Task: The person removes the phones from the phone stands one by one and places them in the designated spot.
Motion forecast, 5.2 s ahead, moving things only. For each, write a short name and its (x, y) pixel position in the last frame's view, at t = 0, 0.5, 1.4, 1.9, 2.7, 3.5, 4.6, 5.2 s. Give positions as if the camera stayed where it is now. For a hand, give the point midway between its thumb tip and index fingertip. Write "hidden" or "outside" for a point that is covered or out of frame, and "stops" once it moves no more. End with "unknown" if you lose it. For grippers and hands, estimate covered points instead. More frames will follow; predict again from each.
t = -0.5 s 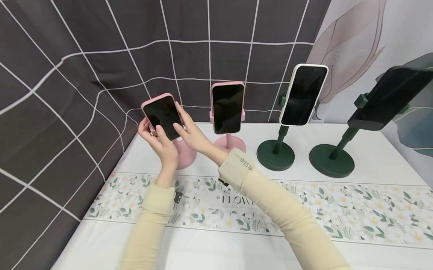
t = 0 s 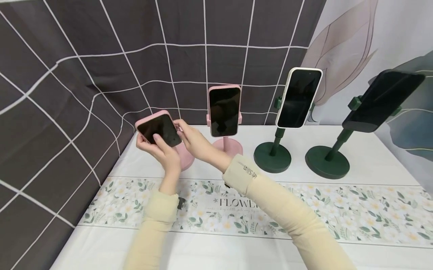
phone in pink case: (159, 130) (163, 140) (197, 162) (239, 163) (246, 167) (244, 166) (244, 166) (245, 163)
pink phone stand: (180, 152) (183, 160) (214, 189) (236, 189) (240, 190) (241, 190) (237, 193) (236, 194)
left hand: (151, 132) (152, 139) (189, 160) (234, 165) (241, 169) (230, 173) (228, 168) (228, 173)
right hand: (177, 128) (181, 141) (218, 163) (259, 165) (266, 170) (275, 151) (227, 154) (228, 151)

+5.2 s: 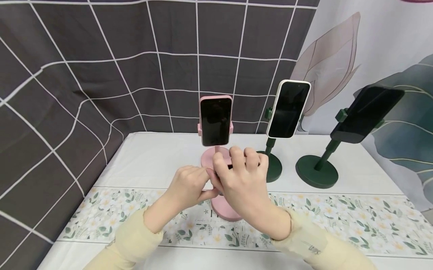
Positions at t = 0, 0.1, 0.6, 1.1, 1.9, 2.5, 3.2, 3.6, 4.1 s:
right hand: (219, 160) (218, 163) (217, 161) (220, 162) (221, 165) (223, 164) (226, 165) (231, 164) (230, 166)

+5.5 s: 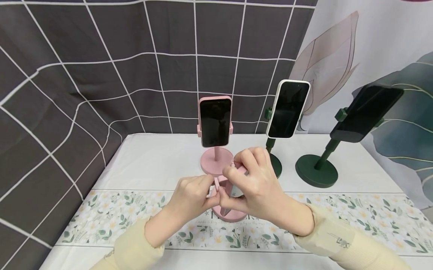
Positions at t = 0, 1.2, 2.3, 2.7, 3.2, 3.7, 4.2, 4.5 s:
phone in pink case: (237, 189) (277, 197) (279, 200) (282, 205) (283, 207) (281, 206) (281, 212) (281, 215)
left hand: (220, 188) (240, 179) (239, 172) stops
right hand: (230, 179) (289, 167) (269, 175) (271, 180) (271, 183) (268, 183) (266, 190) (266, 192)

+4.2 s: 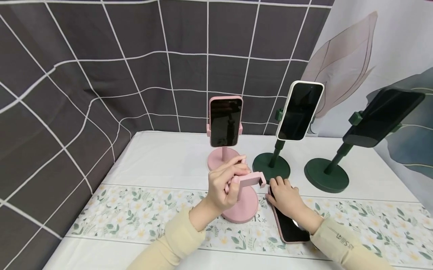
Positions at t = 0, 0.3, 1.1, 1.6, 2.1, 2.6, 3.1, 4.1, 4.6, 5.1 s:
pink phone stand: (240, 194) (241, 194) (241, 192) (240, 192) (240, 190) (239, 192) (239, 192) (171, 161) (167, 153) (166, 153)
left hand: (245, 175) (245, 175) (245, 174) (246, 174) (242, 174) (240, 169) (243, 175) (169, 143) (166, 135) (166, 134)
right hand: (274, 193) (273, 195) (271, 196) (267, 194) (257, 190) (245, 214) (244, 250) (245, 248) (247, 248) (247, 241)

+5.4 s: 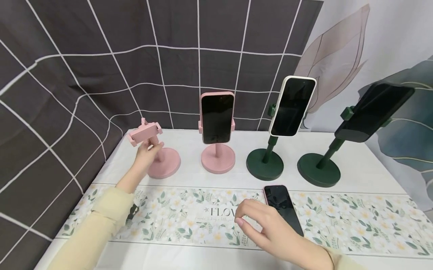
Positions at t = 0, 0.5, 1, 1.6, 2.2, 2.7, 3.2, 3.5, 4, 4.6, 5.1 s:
phone in pink case: (217, 118) (217, 118) (217, 118) (218, 118) (217, 122) (220, 132) (235, 152) (242, 161) (239, 165) (239, 167) (235, 167)
pink phone stand: (218, 151) (218, 151) (218, 151) (218, 151) (219, 154) (218, 167) (227, 186) (234, 193) (233, 196) stops
left hand: (157, 134) (171, 158) (199, 132) (206, 119) (207, 127) (208, 136) (221, 155) (228, 164) (226, 169) (225, 171) (222, 174)
right hand: (239, 224) (240, 197) (246, 137) (235, 121) (233, 127) (234, 138) (251, 158) (258, 168) (258, 173) (255, 147) (213, 139)

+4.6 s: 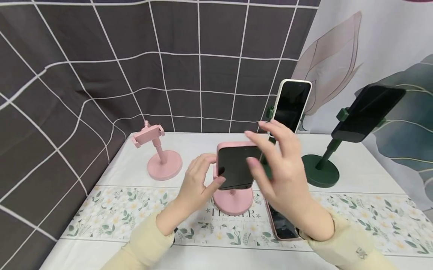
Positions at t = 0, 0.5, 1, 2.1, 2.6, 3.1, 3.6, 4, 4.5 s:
left hand: (225, 169) (222, 172) (223, 172) (224, 171) (224, 174) (225, 175) (228, 178) (223, 178) (220, 179)
right hand: (253, 145) (213, 139) (218, 146) (227, 137) (222, 141) (226, 142) (228, 144) (230, 144) (228, 147)

